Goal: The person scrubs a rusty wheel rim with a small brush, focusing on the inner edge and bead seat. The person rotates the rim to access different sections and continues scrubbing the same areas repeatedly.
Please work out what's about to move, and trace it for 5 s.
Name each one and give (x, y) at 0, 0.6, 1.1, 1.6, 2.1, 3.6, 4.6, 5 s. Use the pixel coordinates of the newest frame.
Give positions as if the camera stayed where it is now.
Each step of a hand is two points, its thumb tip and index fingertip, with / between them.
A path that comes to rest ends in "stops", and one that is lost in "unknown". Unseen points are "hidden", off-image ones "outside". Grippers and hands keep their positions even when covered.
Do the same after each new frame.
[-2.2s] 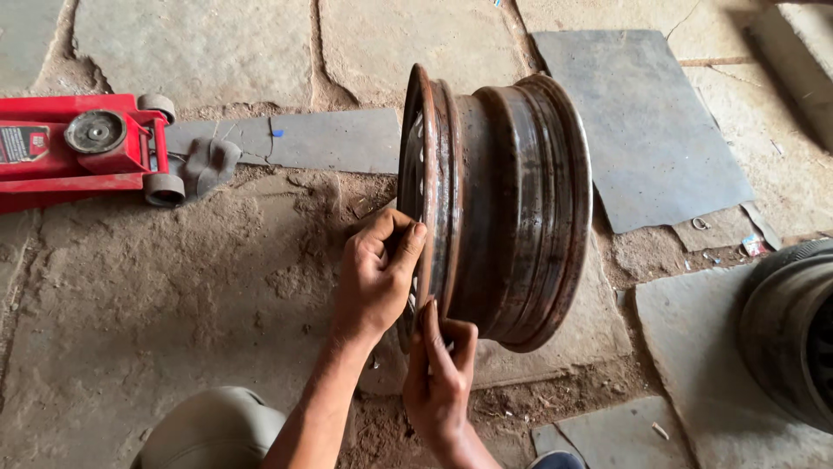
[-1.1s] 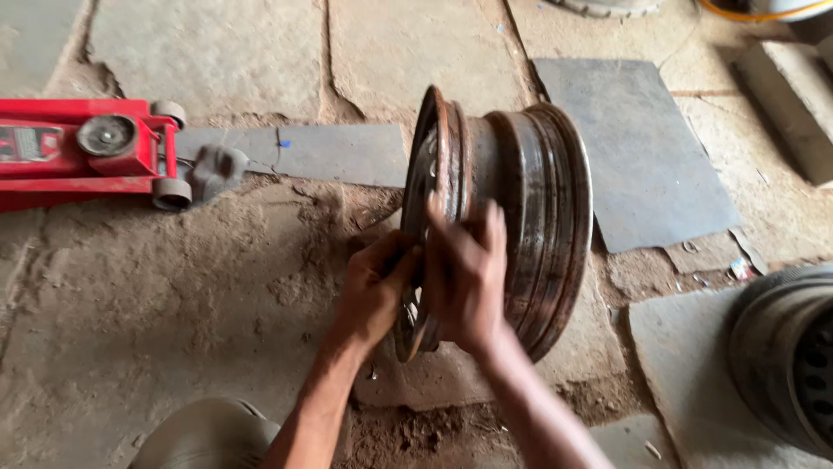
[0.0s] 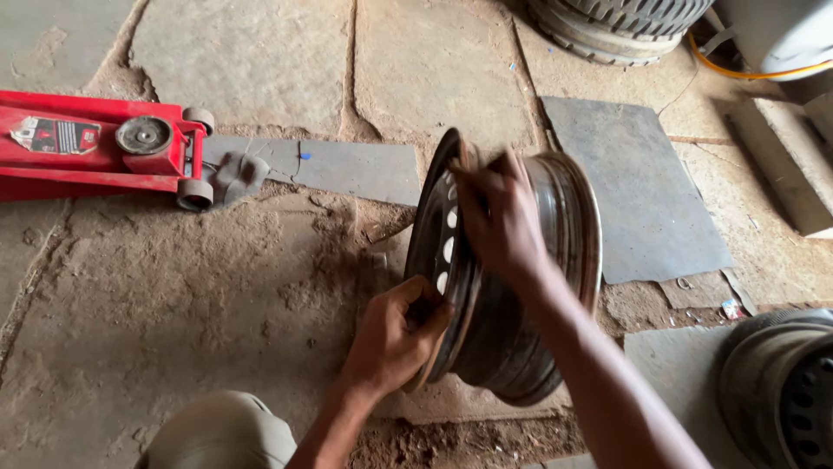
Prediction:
rusty steel wheel rim: (505, 267) (506, 284) (501, 289) (498, 262) (503, 271) (500, 260) (506, 274) (504, 284)
left hand: (446, 305)/(445, 316) (449, 304)/(451, 323) (443, 288)/(454, 315) (443, 244)/(447, 280) (447, 265)/(447, 298) (446, 289)/(448, 317) (442, 287)/(444, 306) (438, 279)/(443, 306)
right hand: (464, 189)/(453, 176) (497, 245)/(494, 233) (472, 192)/(479, 201) (466, 280)/(473, 273) (474, 255)/(477, 260) (468, 260)/(473, 262) (470, 259)/(477, 258) (466, 246)/(466, 256)

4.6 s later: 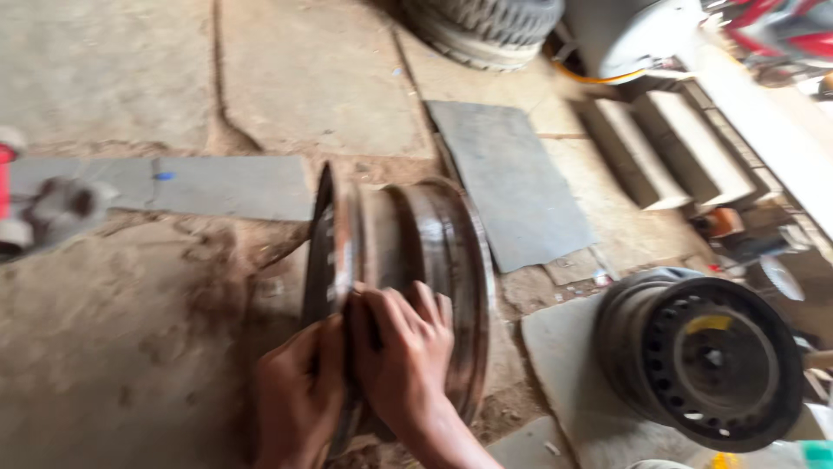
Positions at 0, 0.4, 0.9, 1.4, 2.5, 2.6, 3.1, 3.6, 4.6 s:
left hand: (332, 324)/(337, 343) (327, 316)/(337, 344) (324, 337)/(330, 345) (325, 337)/(335, 350) (332, 335)/(343, 372) (333, 336)/(343, 374) (330, 329)/(342, 373) (338, 322)/(342, 365) (340, 314)/(343, 329)
right hand: (357, 290)/(365, 288) (351, 277)/(354, 286) (351, 261)/(358, 263) (355, 254)/(357, 268) (353, 292)/(361, 285) (361, 300)/(365, 294) (356, 304)/(356, 305) (367, 282)/(373, 288) (378, 318)/(378, 304)

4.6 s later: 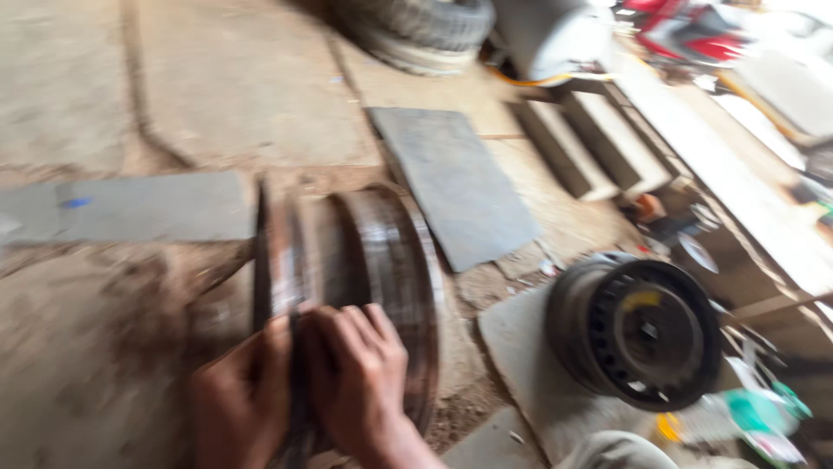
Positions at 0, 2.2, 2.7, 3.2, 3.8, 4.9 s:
rusty steel wheel rim: (346, 310) hidden (362, 290) (349, 302) (350, 296) (344, 294)
small brown abrasive scrubber: hidden hidden (348, 341) (327, 313) (332, 311) hidden
right hand: (315, 325)/(312, 310) (361, 368)/(348, 344) (360, 353)/(350, 347) (321, 326)/(332, 331) (330, 305)/(346, 304) (318, 285)/(334, 276)

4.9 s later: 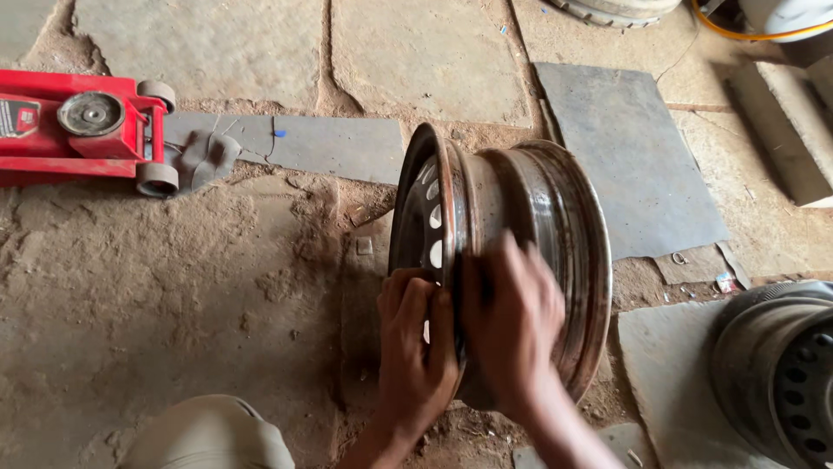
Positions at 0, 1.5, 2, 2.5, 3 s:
small brown abrasive scrubber: hidden (490, 263) (488, 260) (477, 319) (483, 282)
left hand: (444, 296)/(447, 305) (454, 280)/(451, 293) stops
right hand: (473, 245)/(490, 239) (481, 245)/(495, 243) (483, 250)/(492, 258) (474, 308)/(472, 306) (474, 271)/(481, 271)

